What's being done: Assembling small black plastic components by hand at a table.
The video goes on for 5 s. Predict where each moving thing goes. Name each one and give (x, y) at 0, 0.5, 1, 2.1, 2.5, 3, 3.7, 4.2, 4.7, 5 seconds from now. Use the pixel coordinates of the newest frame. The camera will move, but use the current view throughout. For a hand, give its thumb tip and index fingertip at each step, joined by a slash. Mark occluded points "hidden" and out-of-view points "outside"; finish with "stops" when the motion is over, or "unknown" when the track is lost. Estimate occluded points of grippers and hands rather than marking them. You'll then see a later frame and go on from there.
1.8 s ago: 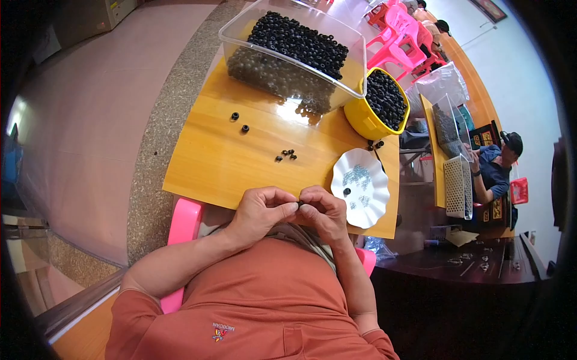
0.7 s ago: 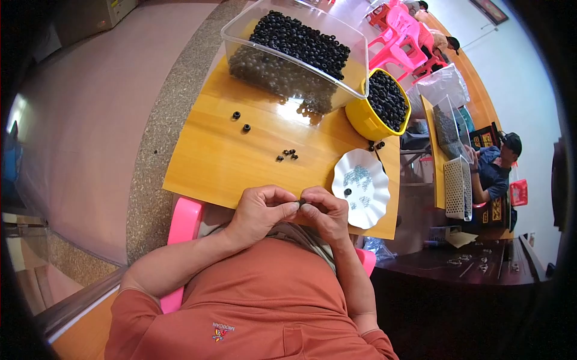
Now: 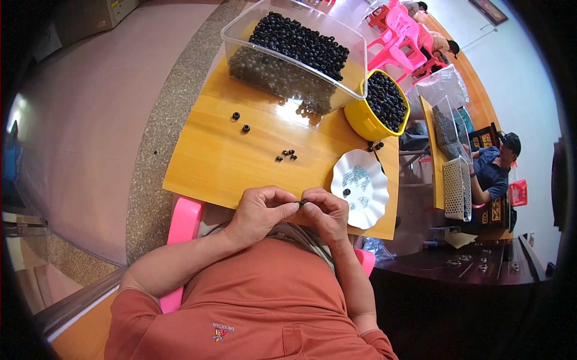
small black plastic insert: (299, 204) (299, 203) (298, 203) (299, 202) (299, 202) (298, 201) (299, 200) (300, 192) stops
left hand: (295, 207)/(295, 202) (295, 205)/(295, 201) (293, 203)/(294, 199) (294, 204)/(294, 200) (295, 204)/(295, 201) (292, 202)/(294, 199) (292, 200)/(292, 197) (290, 193)/(289, 189) stops
right hand: (305, 207)/(305, 198) (313, 202)/(310, 195) (312, 200)/(309, 197) (305, 200)/(305, 195) (304, 202)/(303, 198) (302, 204)/(301, 198) (300, 207)/(301, 196) (295, 201)/(305, 188) stops

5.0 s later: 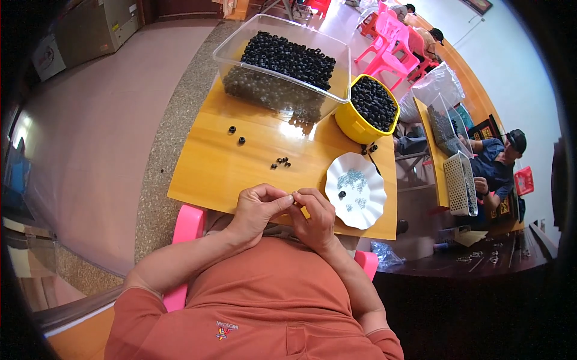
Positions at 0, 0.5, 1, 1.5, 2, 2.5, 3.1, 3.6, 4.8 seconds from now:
right hand: (291, 204)/(297, 196) (293, 204)/(300, 192) (293, 204)/(300, 190) (297, 205)/(296, 191) (300, 201)/(299, 189) (302, 201)/(302, 192) (307, 196)/(304, 184) (310, 196)/(308, 188) (312, 197)/(309, 185)

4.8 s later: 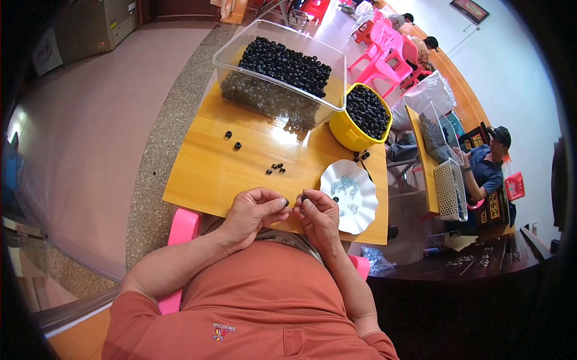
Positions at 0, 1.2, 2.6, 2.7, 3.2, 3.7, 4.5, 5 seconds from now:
small black plastic insert: (286, 202) (287, 204) (292, 210) (293, 210) (293, 212) stops
small black plastic ring cap: (304, 198) (304, 200) hidden hidden hidden (296, 213) (296, 213) hidden
left hand: (279, 200)/(281, 199) (281, 202)/(281, 200) (287, 211)/(288, 208) (287, 212)/(289, 209) (287, 213)/(290, 210) (288, 212)/(290, 210) (288, 213)/(289, 210) (288, 217)/(290, 214)
right hand: (307, 203)/(304, 191) (308, 203)/(304, 198) (296, 212)/(297, 209) (295, 214)/(298, 210) (295, 217)/(296, 211) (296, 214)/(296, 212) (297, 214)/(296, 214) (301, 218)/(299, 215)

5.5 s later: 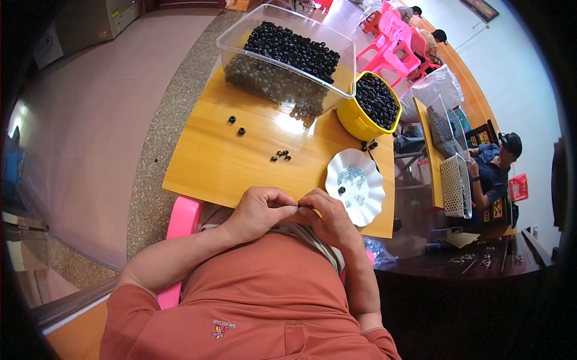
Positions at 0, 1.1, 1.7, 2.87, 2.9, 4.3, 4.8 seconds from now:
left hand: (293, 209)/(294, 206) (292, 209)/(294, 205) (290, 199)/(290, 197) (289, 194)/(289, 192) stops
right hand: (305, 211)/(305, 206) (303, 211)/(302, 204) (298, 202)/(297, 197) (290, 203)/(300, 188) (291, 203)/(300, 187) (294, 201)/(300, 192) (297, 203)/(299, 192)

